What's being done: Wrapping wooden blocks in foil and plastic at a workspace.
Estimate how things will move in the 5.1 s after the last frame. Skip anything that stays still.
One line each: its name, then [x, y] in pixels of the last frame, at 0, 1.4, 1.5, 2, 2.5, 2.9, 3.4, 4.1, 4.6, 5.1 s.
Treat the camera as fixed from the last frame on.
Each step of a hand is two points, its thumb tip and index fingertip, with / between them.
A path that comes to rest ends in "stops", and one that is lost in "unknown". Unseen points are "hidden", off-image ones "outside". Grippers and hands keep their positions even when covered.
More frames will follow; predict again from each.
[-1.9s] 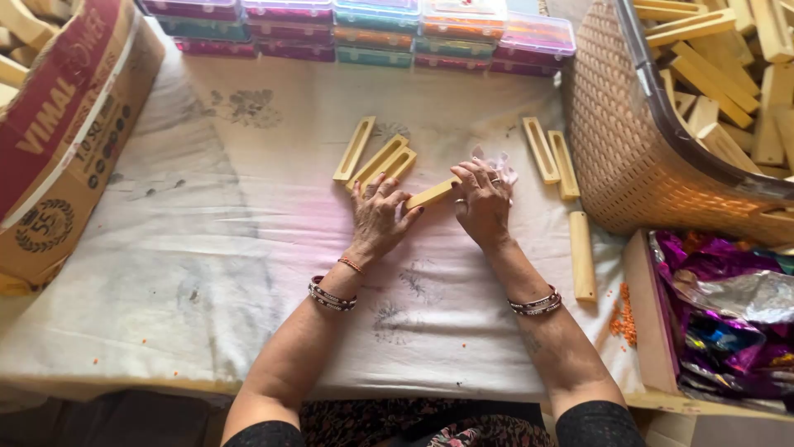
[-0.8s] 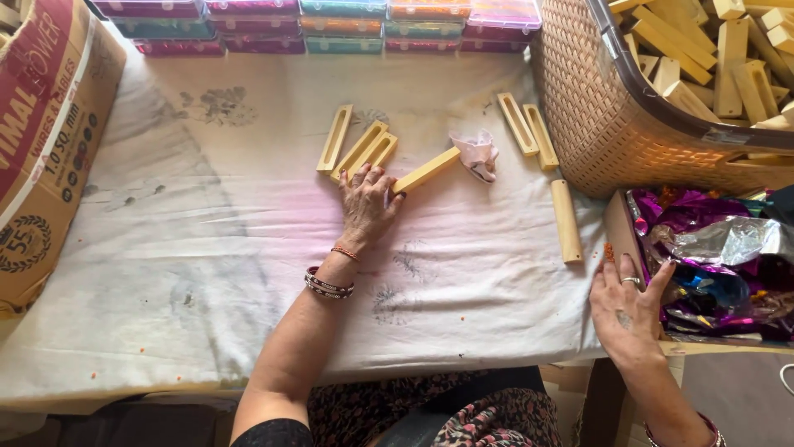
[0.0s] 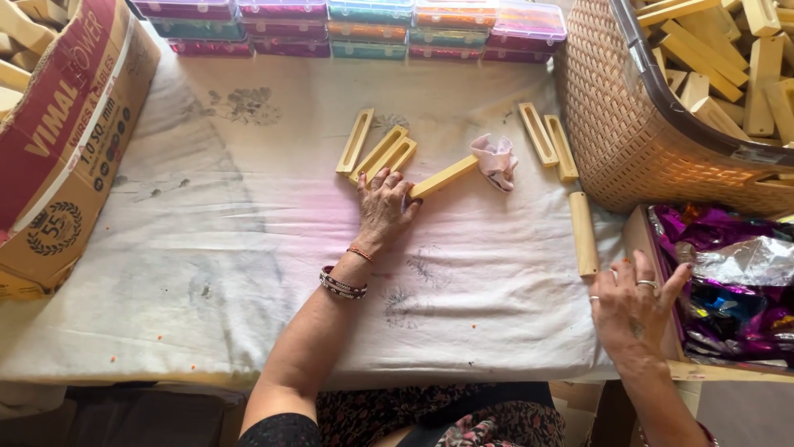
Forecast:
slotted wooden block: [443, 178] [446, 180] [449, 179] [445, 180] [446, 181] [455, 180] [450, 191] [450, 188] [427, 188] [420, 202]
slotted wooden block: [355, 142] [355, 142] [355, 142] [355, 142] [355, 142] [355, 142] [355, 142] [355, 142] [355, 142] [376, 129]
slotted wooden block: [380, 153] [380, 153] [380, 153] [380, 153] [380, 153] [380, 153] [380, 153] [380, 153] [380, 153] [399, 144]
pale pink rag: [495, 161] [495, 161] [495, 161] [495, 161] [488, 165] [408, 186] [461, 150] [474, 146] [438, 175] [434, 195]
left hand: [420, 204]/[411, 186] [421, 206]/[414, 192] [423, 205]/[416, 192] [420, 206]/[414, 189] [427, 208]/[417, 198] [427, 209]/[421, 194] [429, 202]/[420, 201] [421, 197]/[412, 194] [389, 190]/[365, 157] [392, 181]/[379, 154]

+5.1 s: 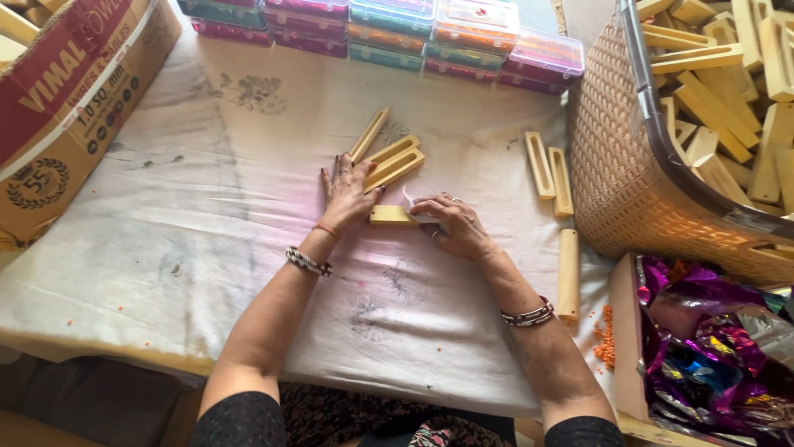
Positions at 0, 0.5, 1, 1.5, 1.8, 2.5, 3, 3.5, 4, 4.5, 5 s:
slotted wooden block: [404, 216] [416, 224] [395, 214] [403, 216] [403, 218] [402, 218] [383, 216] [379, 214] [400, 214] [404, 214] [440, 205]
slotted wooden block: [370, 135] [410, 133] stops
slotted wooden block: [392, 154] [486, 164] [520, 183] [531, 223] stops
slotted wooden block: [396, 168] [487, 180] [521, 196] [521, 196] [521, 196] [521, 196] [521, 196] [500, 217] [550, 203] [541, 203] [541, 203]
slotted wooden block: [538, 164] [538, 164] [538, 164] [538, 164] [543, 160] [537, 148] [408, 115] [417, 123] stops
pale pink rag: [419, 211] [415, 205] [411, 199] [420, 203] [420, 208] [420, 209] [420, 207] [419, 206] [418, 205] [439, 188] [460, 172]
left hand: [383, 190]/[375, 160] [466, 186]/[461, 169] [507, 207]/[501, 197] [531, 195]/[532, 181] [538, 187]/[541, 170] [544, 190]/[544, 169] [452, 132]/[447, 129] [466, 208]/[464, 183] [533, 214]/[535, 179] [457, 194]/[452, 170] [429, 222]/[419, 205]
right hand: [423, 227]/[412, 210] [426, 229]/[416, 207] [425, 228]/[418, 204] [422, 226]/[410, 202] [424, 227]/[411, 204] [422, 229]/[411, 205] [428, 231]/[419, 213] [423, 229]/[423, 208] [419, 225]/[410, 200] [423, 219]/[416, 198] [455, 186]/[457, 179]

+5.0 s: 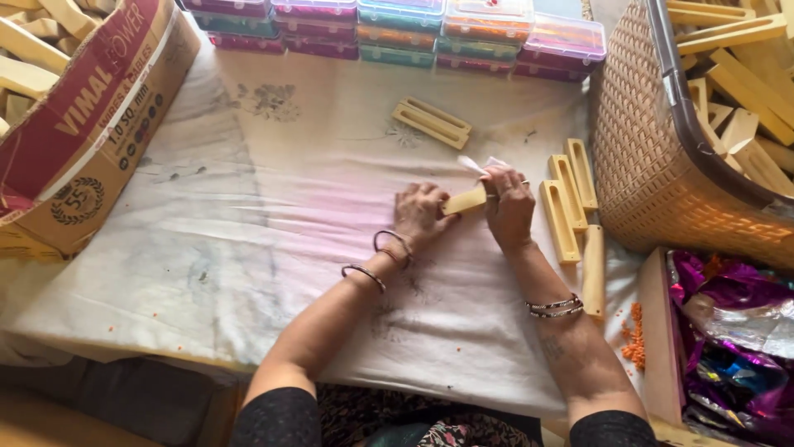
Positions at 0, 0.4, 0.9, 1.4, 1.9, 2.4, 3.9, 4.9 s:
slotted wooden block: [465, 200] [463, 206] [492, 201] [469, 200] [469, 197] [463, 201] [457, 199] [455, 189]
pale pink rag: [484, 166] [463, 181] [429, 199] [488, 173] [497, 173] [473, 175] [460, 181] hidden
left hand: [454, 218]/[443, 201] [457, 224]/[442, 201] [446, 212]/[442, 198] [451, 215]/[444, 202] [448, 210]/[441, 201] [449, 207]/[440, 205] [446, 199]/[439, 198] [437, 201]/[438, 185]
right hand: [479, 181]/[481, 173] [470, 193]/[478, 176] [447, 208]/[452, 187] [485, 182]/[497, 178] [499, 178]/[505, 177] [479, 186]/[485, 184] [465, 191]/[471, 179] [473, 189]/[478, 166]

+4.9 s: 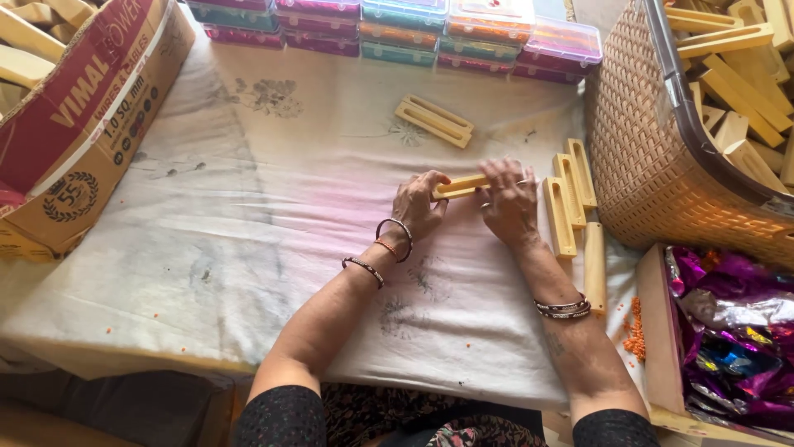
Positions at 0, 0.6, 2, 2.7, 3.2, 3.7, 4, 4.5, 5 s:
magenta and silver foil sheet: [738, 310] [738, 310] [738, 310] [791, 293] [783, 286] [780, 285] [779, 289] [787, 297] outside
left hand: [444, 199]/[445, 182] [438, 195]/[437, 171] [445, 195]/[445, 173] [447, 196]/[446, 175] [461, 195]/[462, 178] [708, 323]/[727, 320] [690, 293]/[698, 283] [691, 313]/[680, 300] [682, 303]/[680, 298]
right hand: [479, 187]/[485, 163] [473, 190]/[481, 170] [785, 326]/[776, 311] [791, 338]/[789, 318] [788, 304]/[793, 313] [737, 313]/[746, 294] [736, 308]/[755, 307] [741, 309]/[757, 300] outside

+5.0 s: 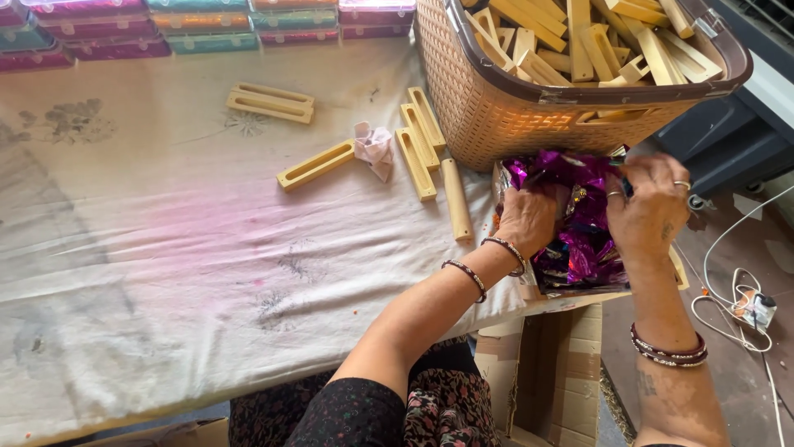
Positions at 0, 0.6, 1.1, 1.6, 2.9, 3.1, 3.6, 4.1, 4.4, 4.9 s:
slotted wooden block: [316, 164] [316, 164] [316, 164] [316, 164] [312, 168] [339, 146] [344, 127] stops
slotted wooden block: [269, 108] [269, 108] [269, 108] [269, 108] [269, 108] [269, 108] [265, 117] [250, 141] [273, 199] [288, 205]
slotted wooden block: [275, 96] [275, 96] [275, 96] [275, 96] [275, 96] [275, 96] [270, 105] [256, 128] [268, 177] [286, 191]
pale pink rag: [373, 148] [373, 148] [373, 148] [373, 148] [373, 148] [402, 149] stops
magenta and silver foil sheet: [595, 178] [640, 176] [714, 195] [514, 221] [197, 152] [212, 148] [216, 153] [216, 149] [209, 145] [252, 153]
left hand: [544, 219]/[542, 216] [547, 218]/[547, 207] [547, 217]/[546, 205] [529, 237]/[535, 202] [210, 168]/[184, 152] [229, 168]/[196, 148] [237, 170]/[203, 152] [234, 169]/[204, 151] [219, 162]/[202, 147] [240, 168]/[235, 151]
right hand: [611, 175]/[622, 173] [694, 167]/[691, 165] [738, 161]/[747, 155] [598, 178]/[591, 175] [319, 184]/[310, 161] [346, 153]/[342, 137] [309, 122]/[320, 96] [292, 159]/[294, 138] [330, 203]/[319, 187] [340, 195]/[339, 192]

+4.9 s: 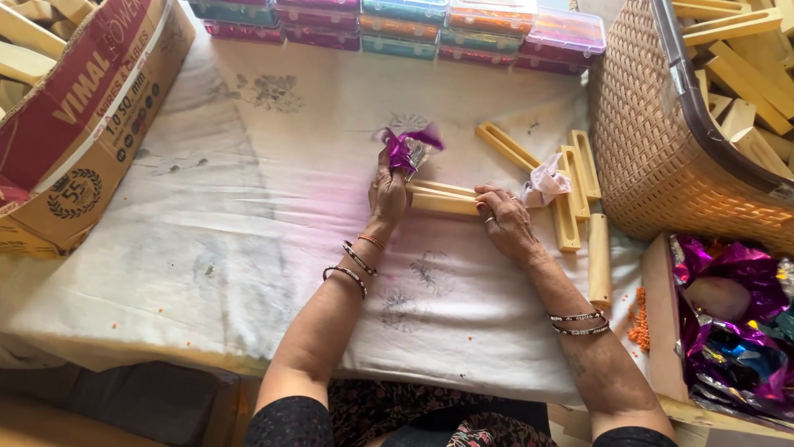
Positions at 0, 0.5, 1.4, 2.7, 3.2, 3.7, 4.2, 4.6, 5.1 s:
slotted wooden block: [444, 205] [450, 208] [448, 206] [518, 149] [476, 176] [483, 165] [504, 157] [483, 170] [486, 171]
slotted wooden block: [444, 191] [450, 197] [450, 197] [530, 140] [482, 169] [490, 158] [494, 145] [475, 155] [469, 156]
magenta and silver foil sheet: [408, 147] [430, 144] [438, 139] [464, 179] [434, 169] [465, 169] [453, 150] [467, 176] [474, 194]
left hand: [396, 158]/[394, 141] [405, 162]/[409, 149] [417, 167]/[422, 158] [448, 219]/[464, 197] [411, 182]/[419, 148] [445, 195]/[464, 193] [446, 186]/[446, 171] [461, 219]/[465, 199] [465, 215]/[474, 208]
right hand: [478, 205]/[477, 203] [483, 200]/[484, 194] [467, 214]/[472, 192] [518, 176]/[540, 160] [484, 199]/[503, 176] [494, 187]/[513, 165] [502, 184]/[516, 168] [489, 192]/[500, 171] [492, 192]/[485, 183]

